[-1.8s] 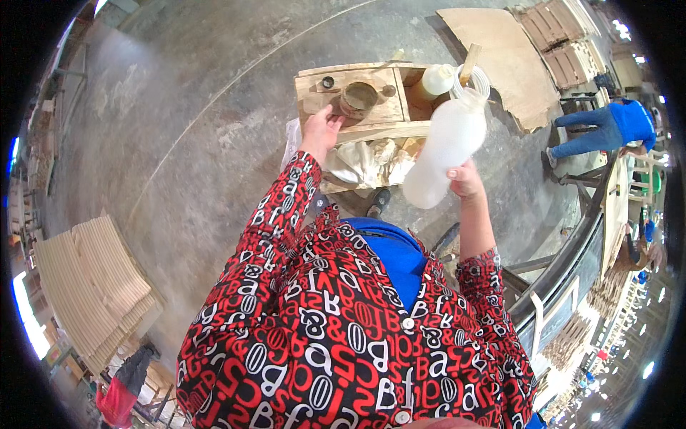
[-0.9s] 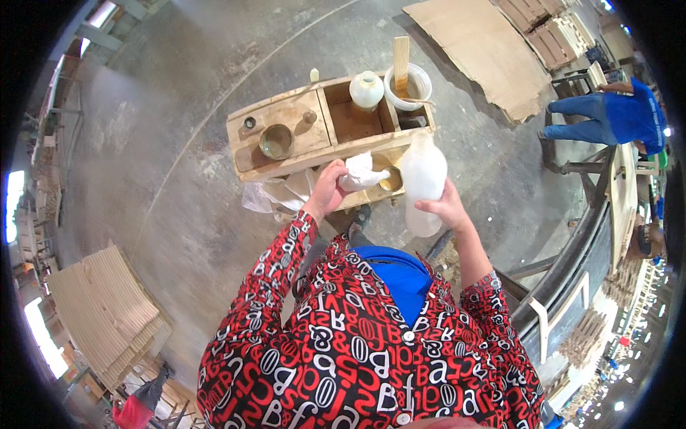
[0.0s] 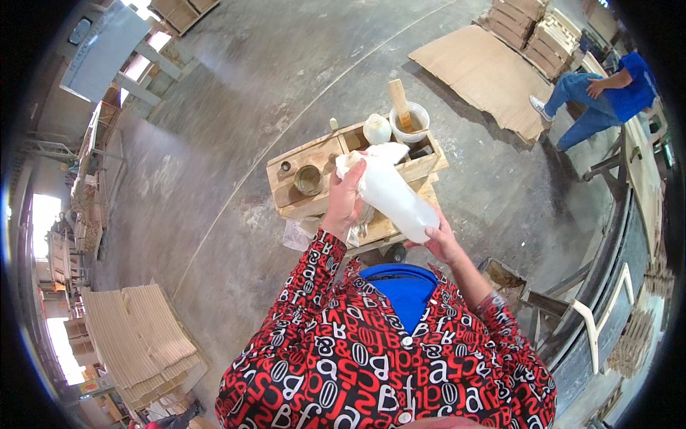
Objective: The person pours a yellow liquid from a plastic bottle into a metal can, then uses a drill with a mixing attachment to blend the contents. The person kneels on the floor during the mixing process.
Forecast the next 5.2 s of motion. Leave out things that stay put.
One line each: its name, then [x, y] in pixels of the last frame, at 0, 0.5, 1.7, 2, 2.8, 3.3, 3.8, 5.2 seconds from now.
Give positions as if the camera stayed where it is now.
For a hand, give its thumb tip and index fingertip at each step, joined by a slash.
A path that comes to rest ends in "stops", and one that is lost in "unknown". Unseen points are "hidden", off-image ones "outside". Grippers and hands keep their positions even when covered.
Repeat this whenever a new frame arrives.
empty translucent white plastic bottle: [394, 197] [376, 216] [447, 211] [474, 177] [357, 156] [367, 166] stops
stained white rag: [364, 160] [317, 191] [345, 190] [375, 222] [370, 226] stops
white cloth rag: [330, 231] [330, 231] [330, 231] [330, 231] [330, 231] [330, 231] [347, 239] [282, 224]
left hand: [364, 163]/[364, 153] [326, 186]/[310, 129] [323, 167]/[340, 176] [381, 217]/[372, 200] [373, 167]/[343, 148] [364, 184]/[354, 182] [288, 250]/[319, 230] [255, 234]/[287, 218]
right hand: [427, 228]/[420, 202] [414, 248]/[413, 212] [445, 212]/[412, 218] [480, 180]/[445, 179] [403, 135]/[404, 121] [390, 117]/[386, 102] [359, 243]/[344, 234] [283, 227]/[289, 216]

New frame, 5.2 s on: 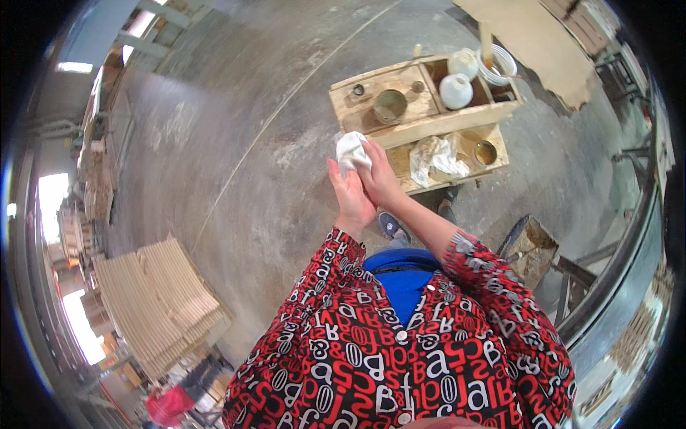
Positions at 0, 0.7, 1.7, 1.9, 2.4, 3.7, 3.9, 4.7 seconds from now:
white cloth rag: [353, 151] [362, 142] [334, 129] [360, 101] [335, 161] [379, 163] [366, 184] [398, 175]
left hand: [326, 161]/[360, 143] [338, 141]/[372, 121] [307, 125]/[345, 110] [320, 142]/[369, 119] [321, 133]/[348, 125] [370, 161]/[380, 143] [366, 166]/[372, 167] [387, 161]/[385, 167]
right hand: [360, 154]/[365, 140] [351, 156]/[346, 128] [334, 132]/[335, 106] [356, 105]/[356, 84] [329, 183]/[345, 125] [374, 156]/[369, 141] [461, 131]/[446, 130] [472, 84]/[468, 49]

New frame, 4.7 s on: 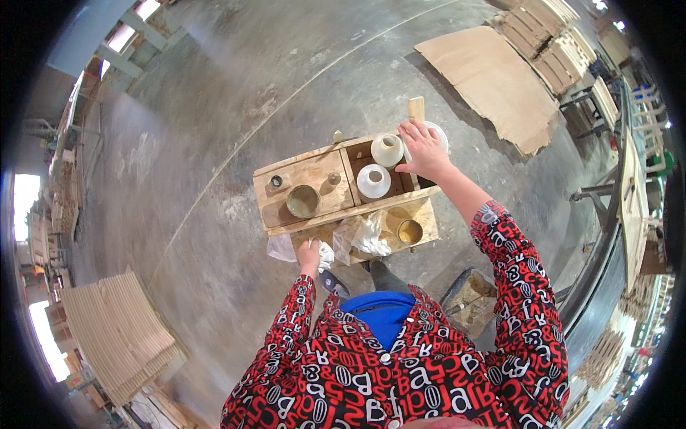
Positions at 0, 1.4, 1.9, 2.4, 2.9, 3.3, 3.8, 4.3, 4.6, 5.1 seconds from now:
plastic bottle of yellow liquid: [387, 150] [403, 121] [374, 273] [392, 320] [388, 313] [255, 246] [206, 242] [314, 227] [340, 304] [430, 259]
white cloth rag: [323, 254] [331, 246] [331, 246] [331, 246] [331, 246] [331, 246] [321, 242] [344, 226] [327, 221] [485, 235]
left hand: [315, 238]/[315, 241] [290, 216]/[270, 197] [293, 212]/[279, 196] [267, 197]/[264, 190] [282, 227]/[276, 213] [261, 260]/[270, 232] [226, 252]/[209, 231] [330, 256]/[308, 215] [327, 286]/[373, 267] [393, 230]/[424, 218]
right hand: [401, 168]/[402, 127] [401, 136]/[426, 96] [432, 232]/[427, 210] [443, 326]/[435, 227] [437, 291]/[405, 220] [284, 236]/[293, 188] [328, 233]/[326, 229] [316, 243]/[329, 191] [410, 262]/[376, 195] [515, 248]/[495, 211]

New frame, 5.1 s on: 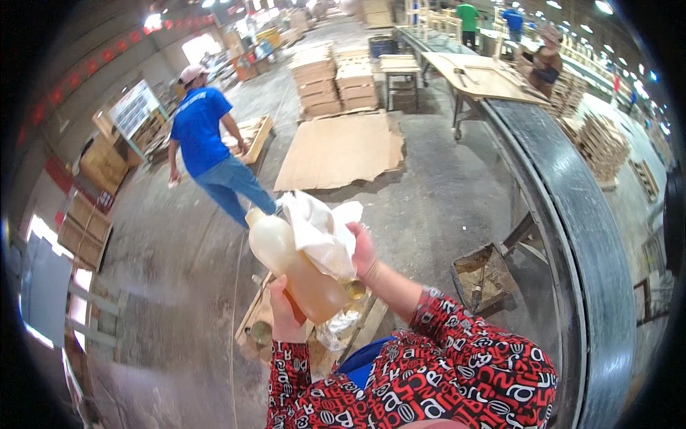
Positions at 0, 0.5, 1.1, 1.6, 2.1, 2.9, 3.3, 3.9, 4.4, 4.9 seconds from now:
plastic bottle of yellow liquid: [295, 265] [311, 241] [311, 277] [309, 273] [298, 282] [323, 302] [250, 337] [299, 419] [285, 323] [297, 289]
white cloth rag: [323, 231] [332, 244] [310, 236] [303, 230] [298, 252] [293, 271] [285, 305] [318, 354] stops
left hand: [276, 272]/[297, 258] [337, 268]/[301, 248] [324, 287]/[300, 261] [323, 284]/[296, 262] [315, 282]/[282, 277] [331, 318]/[315, 288] [266, 341]/[246, 344] [308, 411]/[298, 418] [259, 359]/[261, 359] [259, 345]/[254, 343]
right hand: [349, 216]/[316, 217] [319, 247]/[313, 222] [295, 238]/[285, 225] [311, 225]/[293, 220] [290, 263]/[282, 248] [306, 260]/[289, 263] [283, 316]/[273, 309] [328, 361]/[301, 351] [295, 339]/[283, 311] [315, 294]/[290, 274]

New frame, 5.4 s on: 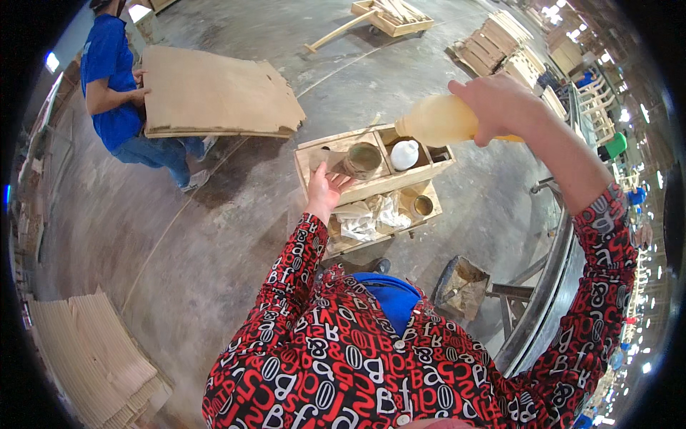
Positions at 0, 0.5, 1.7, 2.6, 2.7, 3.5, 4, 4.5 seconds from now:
plastic bottle of yellow liquid: [452, 120] [436, 107] [443, 112] [450, 117] [451, 118] [432, 104] [434, 113] [434, 123]
metal can with flat wooden handle: [361, 160] [365, 170] [359, 177] [365, 181] [367, 181] [360, 177] [361, 177] [366, 179]
left hand: [331, 163]/[336, 162] [329, 164]/[343, 164] [325, 173]/[340, 172] [331, 177]/[346, 177] [332, 177]/[347, 177] [322, 174]/[341, 172] stops
right hand: [489, 144]/[467, 103] [488, 119]/[457, 83] [500, 125]/[464, 87] [500, 129]/[469, 91] [502, 126]/[466, 85] [470, 95]/[441, 79] [475, 98]/[461, 89] [475, 112]/[462, 99]

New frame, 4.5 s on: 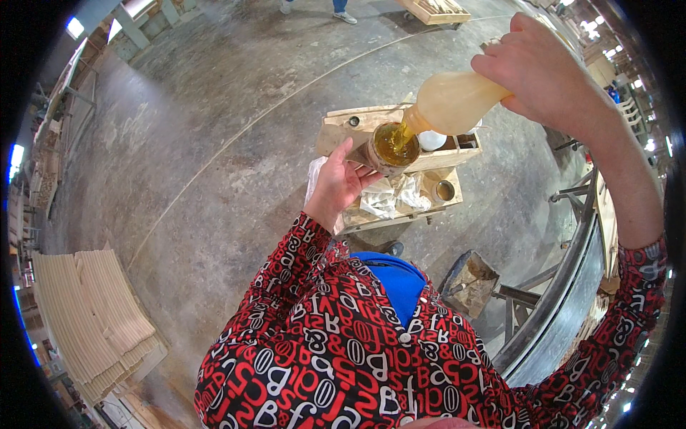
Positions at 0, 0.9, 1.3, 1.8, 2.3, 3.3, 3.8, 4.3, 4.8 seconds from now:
plastic bottle of yellow liquid: [466, 98] [449, 126] [460, 135] [483, 186] [461, 203] [436, 103] [443, 119] stops
metal can with flat wooden handle: [392, 148] [401, 151] [407, 156] [409, 162] [388, 164] [330, 157] [349, 163] [366, 201] [517, 233]
left hand: [349, 139]/[369, 140] [367, 140]/[379, 139] [379, 144]/[387, 140] [375, 149]/[387, 151] [359, 153]/[374, 157] [306, 159]/[319, 156] [319, 154]/[332, 155] [351, 187]/[360, 187] [520, 210]/[522, 215]
right hand: [508, 91]/[496, 76] [483, 128]/[476, 108] [484, 152]/[472, 115] [500, 175]/[478, 179] [499, 203]/[440, 199] [437, 106]/[451, 92] [475, 174]/[477, 171] [442, 218]/[438, 213] [492, 321]/[482, 325]

